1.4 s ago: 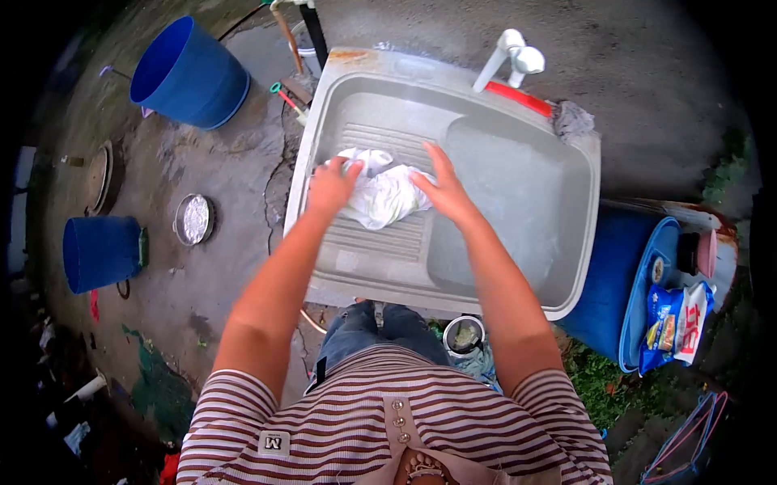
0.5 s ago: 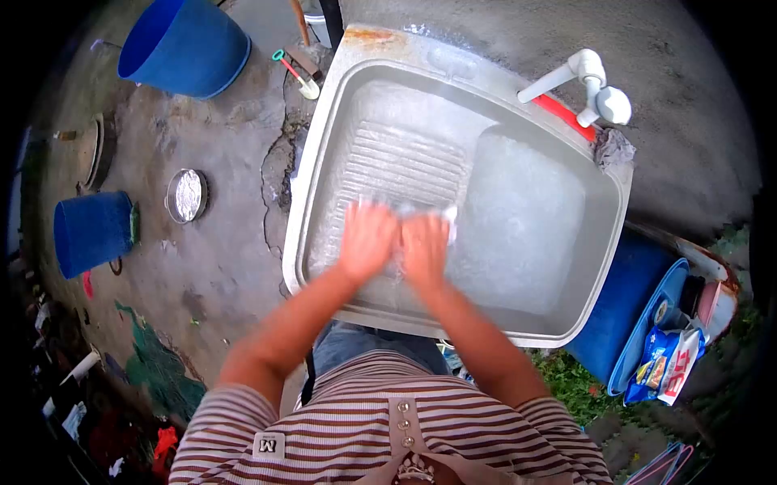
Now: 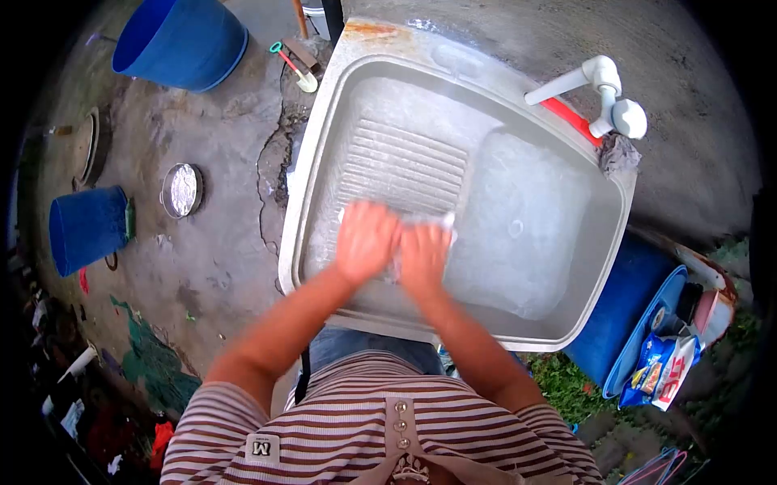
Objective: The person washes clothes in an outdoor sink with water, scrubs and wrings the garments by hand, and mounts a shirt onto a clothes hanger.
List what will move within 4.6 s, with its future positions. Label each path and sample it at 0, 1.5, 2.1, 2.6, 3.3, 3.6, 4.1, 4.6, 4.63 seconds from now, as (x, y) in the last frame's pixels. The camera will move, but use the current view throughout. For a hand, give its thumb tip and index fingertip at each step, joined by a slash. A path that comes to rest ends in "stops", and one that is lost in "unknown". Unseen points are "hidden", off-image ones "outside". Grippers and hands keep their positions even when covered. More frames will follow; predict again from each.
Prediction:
white shirt with green print: (398, 233) (398, 228) (409, 235) (440, 257) (521, 271) (511, 251) (503, 247) (507, 251) (512, 254)
left hand: (397, 208)/(390, 207) (402, 237)/(396, 236) (411, 212)/(407, 212) (397, 255)/(381, 251) (485, 249)/(474, 227) (496, 278)/(505, 242) (491, 247)/(487, 230) (490, 275)/(476, 250) (496, 270)/(478, 246)
right hand: (403, 220)/(404, 217) (417, 232)/(413, 232) (415, 215)/(417, 213) (569, 262)/(568, 262) (585, 249)/(595, 234) (511, 258)/(528, 231) (518, 243)/(524, 236) (528, 264)/(532, 248) (532, 263)/(535, 248)

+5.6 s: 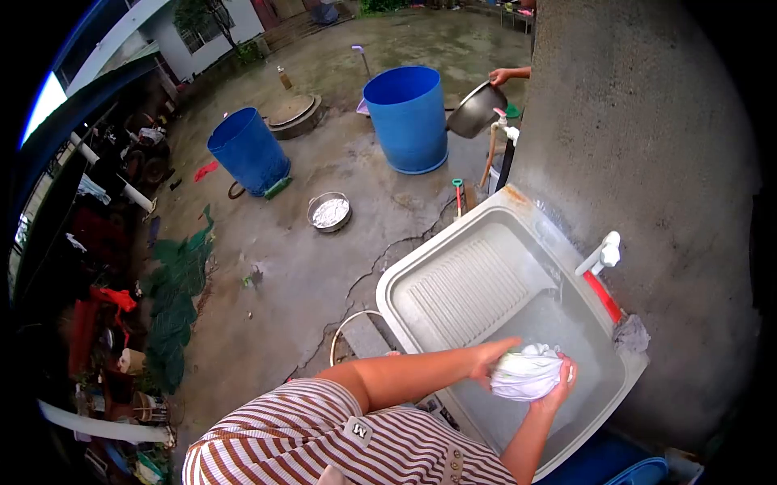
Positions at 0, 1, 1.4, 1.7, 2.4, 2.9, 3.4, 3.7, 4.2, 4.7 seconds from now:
white shirt with green print: (526, 372) (527, 392) (528, 399) (516, 378) (516, 380) (517, 405) (477, 453) outside (193, 422) (129, 312)
blue clothes hanger: hidden hidden hidden hidden hidden hidden outside (267, 456) (200, 357) (153, 295)
left hand: (520, 338)/(523, 359) (531, 417)/(540, 415) (530, 388)/(547, 383) (525, 351)/(534, 343) (527, 354)/(539, 343) (531, 381)/(543, 374) (503, 456)/(517, 456) outside (191, 435)/(191, 443) (123, 327)/(122, 328)
right hand: (564, 361)/(559, 356) (517, 385)/(511, 381) (545, 398)/(553, 389) outside unknown

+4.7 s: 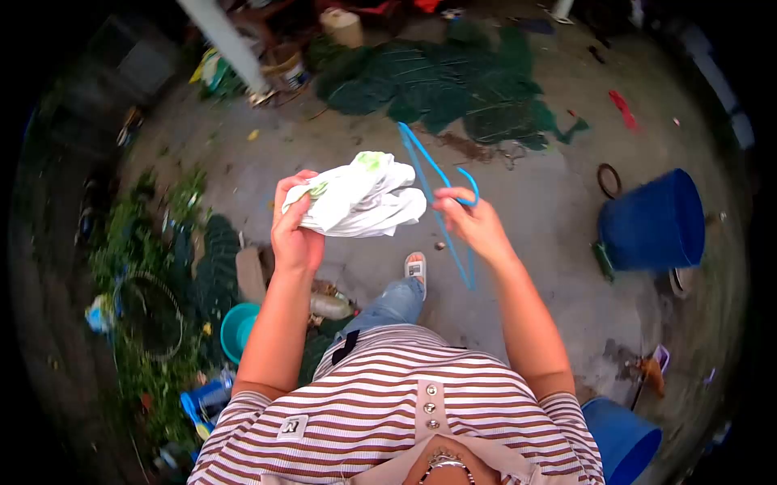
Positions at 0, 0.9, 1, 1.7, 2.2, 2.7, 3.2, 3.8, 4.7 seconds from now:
white shirt with green print: (361, 198) (616, 84) (628, 82) (633, 34) (635, 30) (623, 11) (606, 5) outside outside
blue clothes hanger: (442, 200) (625, 90) (634, 87) (645, 52) (655, 39) (638, 13) (611, 19) outside outside
left hand: (303, 202)/(301, 186) (606, 90)/(601, 64) (619, 79)/(618, 68) (639, 25)/(639, 27) (615, 16)/(616, 15) (626, 4)/(624, 4) outside outside outside
right hand: (442, 204)/(436, 200) (626, 66)/(624, 67) (634, 60)/(631, 61) (647, 38)/(647, 38) (654, 26)/(651, 27) (635, 13)/(635, 12) (611, 7)/(609, 7) outside outside

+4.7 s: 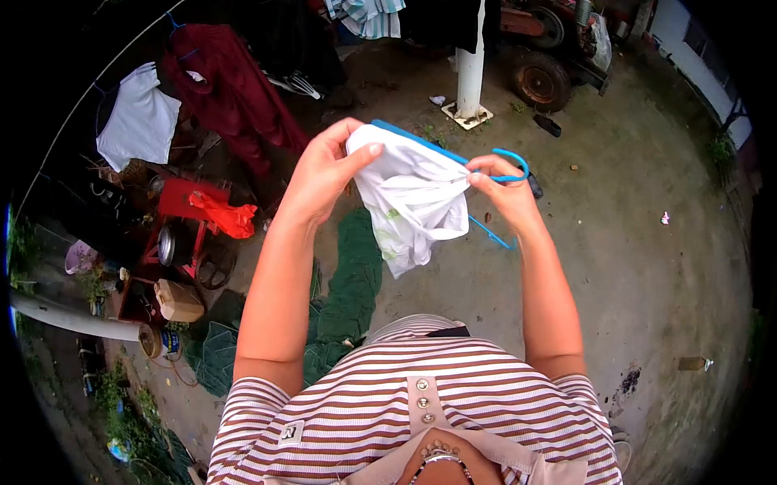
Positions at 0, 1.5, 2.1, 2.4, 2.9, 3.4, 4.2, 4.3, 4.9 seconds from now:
white shirt with green print: (409, 196) (420, 234) (442, 239) (437, 247) (421, 248) (402, 226) (426, 218) (430, 219) (482, 218)
blue clothes hanger: (455, 176) (474, 173) (454, 198) (448, 208) (437, 191) (513, 260) (505, 160) (495, 166) (473, 171)
left hand: (381, 143)/(380, 144) (354, 220)/(363, 207) (425, 191)/(415, 199) (430, 198)/(416, 199) (406, 198)/(409, 182) (380, 166)/(388, 170) (423, 153)/(418, 142) (410, 156)/(405, 148) (406, 171)/(399, 168)
right hand: (464, 184)/(463, 175) (478, 160)/(476, 156) (432, 226)/(449, 184) (456, 212)/(454, 201) (449, 207)/(448, 195) (542, 258)/(532, 243) (458, 224)/(464, 223) (479, 216)/(478, 214) (576, 191)/(569, 193)

